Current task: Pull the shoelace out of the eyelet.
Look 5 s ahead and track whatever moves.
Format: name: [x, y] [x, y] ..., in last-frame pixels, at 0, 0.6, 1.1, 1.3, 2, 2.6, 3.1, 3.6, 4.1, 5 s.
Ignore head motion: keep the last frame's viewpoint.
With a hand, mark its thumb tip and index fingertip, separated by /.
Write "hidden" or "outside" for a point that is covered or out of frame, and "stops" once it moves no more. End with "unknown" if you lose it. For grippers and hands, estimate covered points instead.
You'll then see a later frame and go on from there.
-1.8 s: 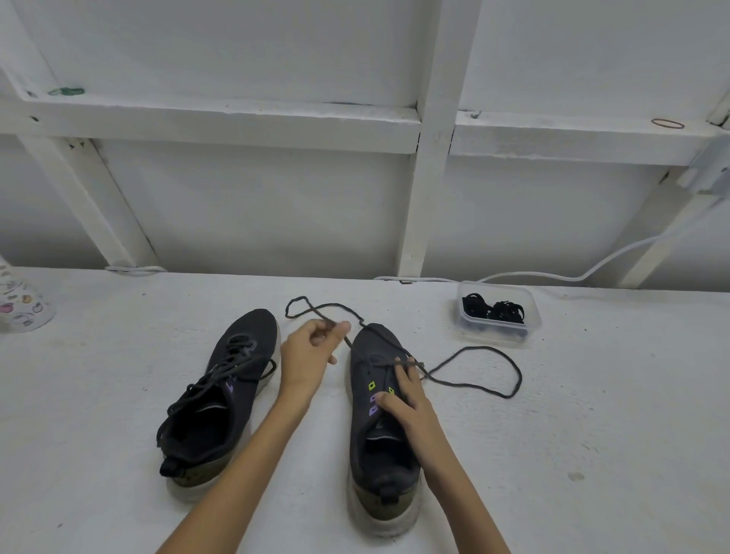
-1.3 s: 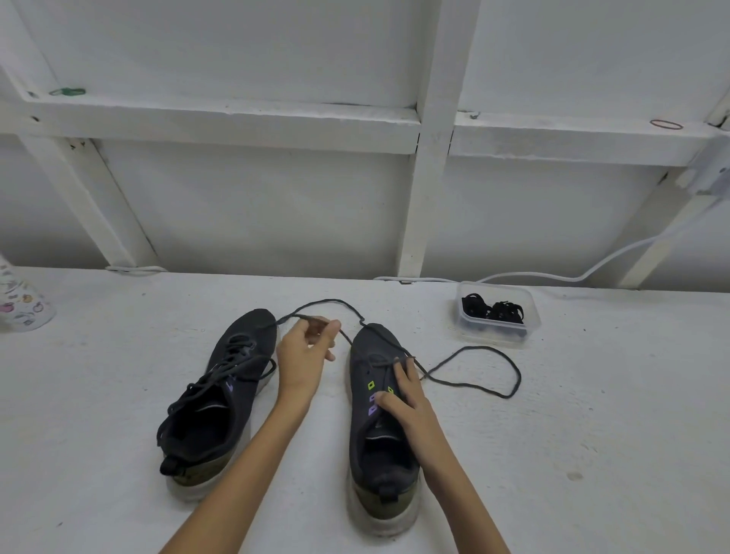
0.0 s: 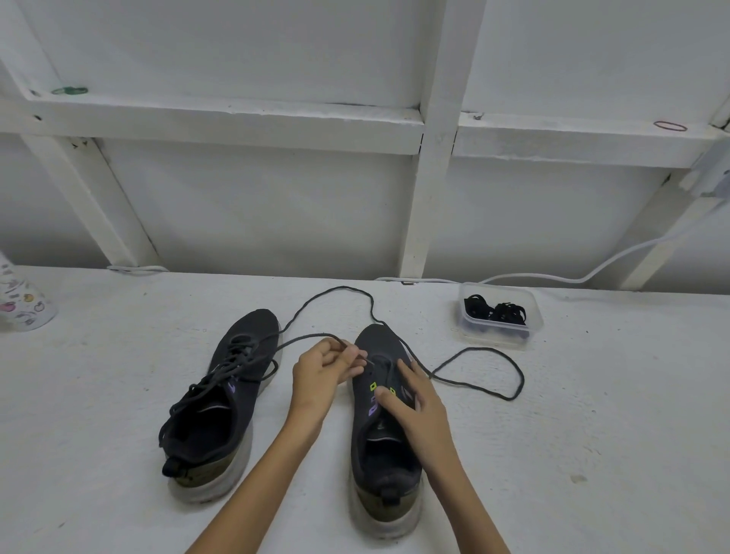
dark grey shoelace: [374, 316] [352, 339] [369, 372] [361, 377] [372, 391] [352, 352] [365, 370] [373, 378] [367, 377] [366, 374]
left hand: [352, 349]/[356, 352] [348, 304]/[378, 317] [377, 334]/[422, 381] [370, 333]/[413, 360] [397, 356]/[422, 378] [367, 330]/[390, 325] [379, 352]/[404, 355] [387, 357]/[421, 361] [358, 320]/[421, 362] [348, 325]/[408, 363]
right hand: [371, 386]/[394, 353] [357, 400]/[354, 397] [380, 321]/[378, 315] [380, 357]/[378, 351] [385, 334]/[372, 336] [364, 406]/[350, 403] [376, 364]/[375, 369] [380, 332]/[368, 339] [381, 377]/[368, 385] [378, 336]/[375, 348]

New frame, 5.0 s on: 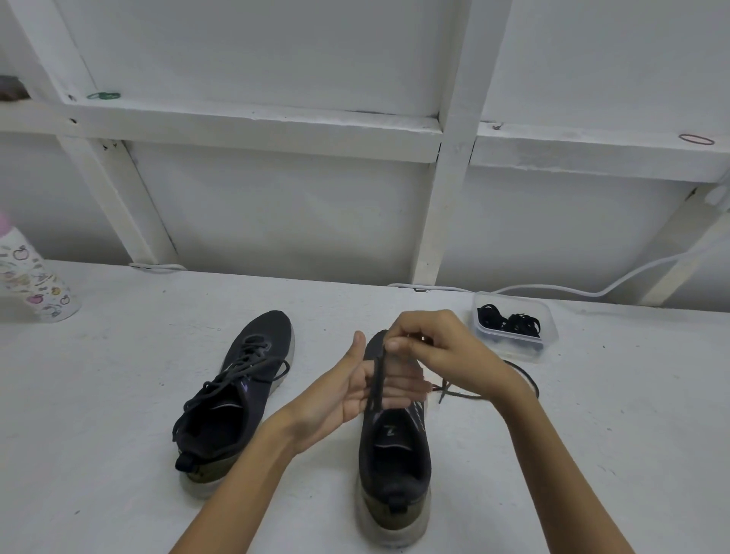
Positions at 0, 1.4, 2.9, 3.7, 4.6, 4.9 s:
dark grey shoelace: [378, 379] [375, 377] [369, 355] [383, 390] [367, 376] [373, 388]
left hand: [361, 330]/[420, 371] [357, 323]/[422, 371] [346, 297]/[415, 336] [371, 326]/[432, 384] [355, 322]/[412, 357] [378, 341]/[424, 382]
right hand: [391, 342]/[387, 354] [373, 338]/[370, 341] [378, 382]/[372, 388] [383, 339]/[384, 338] [388, 360]/[386, 353] [387, 350]/[383, 352]

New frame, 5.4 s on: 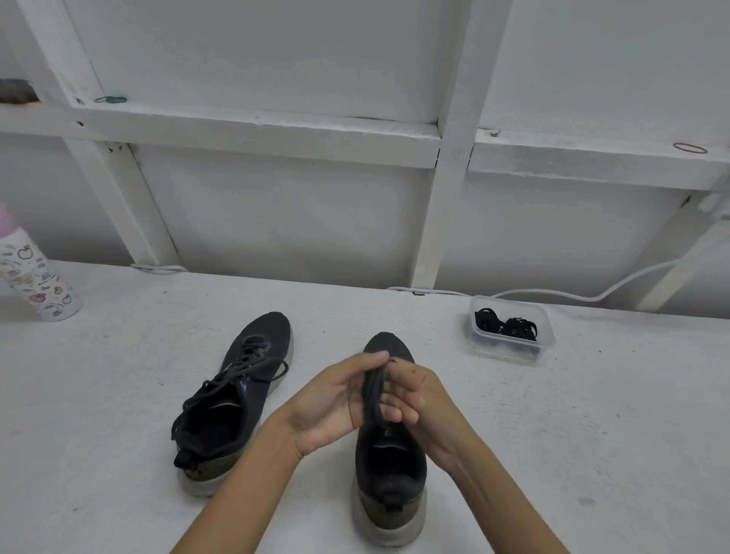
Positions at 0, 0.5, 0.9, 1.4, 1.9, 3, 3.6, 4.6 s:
dark grey shoelace: [373, 392] [364, 384] [358, 379] [354, 383] [367, 388] [353, 373] [366, 380] [413, 360]
left hand: [403, 349]/[425, 386] [381, 351]/[401, 375] [372, 345]/[373, 378] [371, 358]/[368, 400] [386, 350]/[396, 401] [345, 340]/[370, 388] [369, 339]/[395, 370] [403, 351]/[411, 351]
right hand: [381, 388]/[371, 384] [379, 385]/[366, 375] [376, 377]/[359, 387] [367, 389]/[359, 391] [390, 382]/[393, 403] [362, 348]/[351, 350] [371, 359]/[381, 375] [428, 352]/[417, 362]

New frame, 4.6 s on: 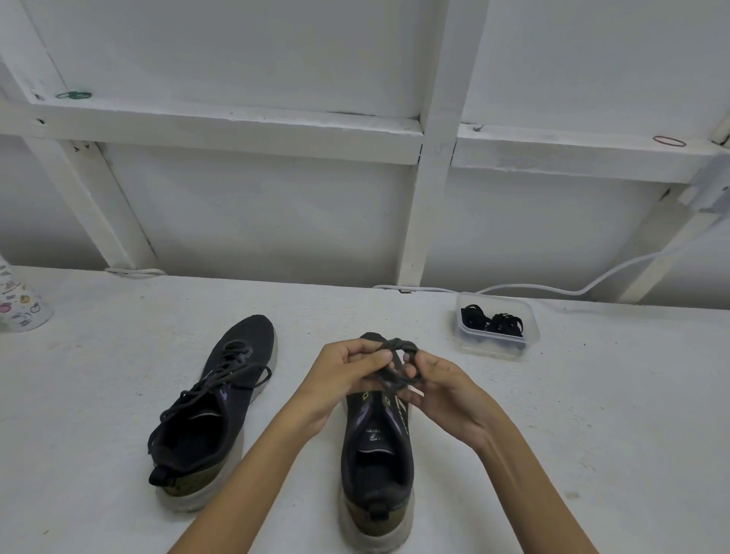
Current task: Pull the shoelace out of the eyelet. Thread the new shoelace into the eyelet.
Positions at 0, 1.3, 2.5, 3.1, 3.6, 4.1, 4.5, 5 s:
dark grey shoelace: [398, 363] [524, 379] stops
black sneaker with grey sole: [212, 412] [212, 412] [212, 412] [225, 413] [253, 408] [247, 432] [243, 438] [243, 438]
dark grey shoelace: [219, 377] [219, 377] [219, 377] [219, 377] [219, 377] [219, 377] [270, 406] [274, 388]
left hand: [388, 354]/[396, 353] [518, 373]/[504, 371] [347, 359]/[353, 334] [178, 345]/[210, 340] [231, 347]/[252, 348] [230, 384]/[247, 369] [256, 429]/[260, 389] [253, 429]/[257, 395]
right hand: [412, 355]/[402, 365] [523, 376]/[531, 369] [430, 362]/[435, 333] [259, 351]/[278, 332] [270, 348]/[285, 338] [317, 398]/[302, 396] [289, 402]/[283, 376] [329, 331]/[321, 337]

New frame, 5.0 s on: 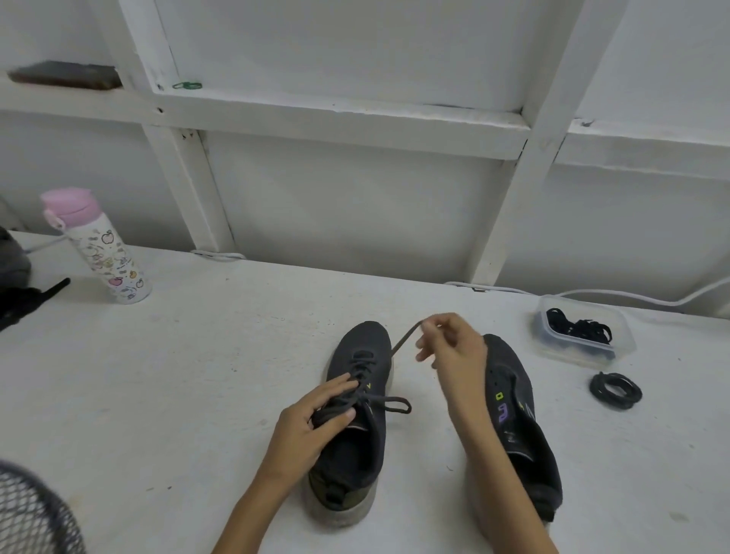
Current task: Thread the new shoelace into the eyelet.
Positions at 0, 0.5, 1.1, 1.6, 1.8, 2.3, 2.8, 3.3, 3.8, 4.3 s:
dark grey shoelace: [379, 377] [399, 355] [370, 377] [363, 386] [361, 384] [383, 353] [366, 370] [367, 378] stops
left hand: [353, 414]/[357, 382] [355, 410]/[359, 382] [326, 358]/[322, 340] [350, 398]/[353, 387] [353, 395]/[354, 387] [329, 358]/[334, 367] [258, 346]/[269, 339] [368, 393]/[352, 365] [349, 394]/[355, 368] [348, 388]/[359, 365]
right hand: [428, 325]/[422, 330] [528, 266]/[523, 263] [353, 412]/[366, 404] [366, 404]/[366, 397] [360, 402]/[359, 399] [442, 343]/[446, 341] [445, 338]/[428, 329] [396, 381]/[387, 375] [375, 386]/[376, 392] [369, 395]/[372, 406]

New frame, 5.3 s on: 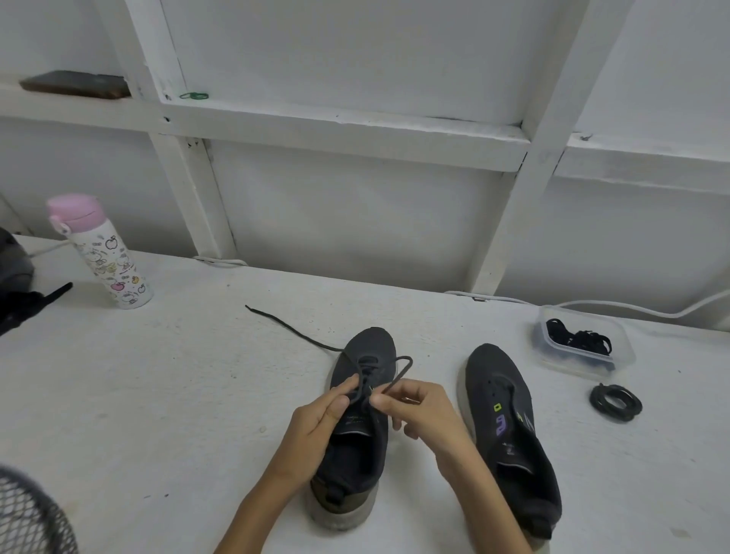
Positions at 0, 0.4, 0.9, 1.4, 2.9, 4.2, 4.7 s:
left hand: [348, 398]/[359, 376] [347, 399]/[359, 376] [348, 399]/[359, 377] [349, 400]/[359, 378] [348, 399]/[358, 376] [351, 374]/[349, 378] [338, 372]/[338, 384]
right hand: [372, 394]/[375, 403] [413, 357]/[418, 363] [382, 383]/[387, 401] [383, 396]/[383, 387] [395, 374]/[394, 389] [357, 399]/[376, 366] [358, 401]/[375, 366]

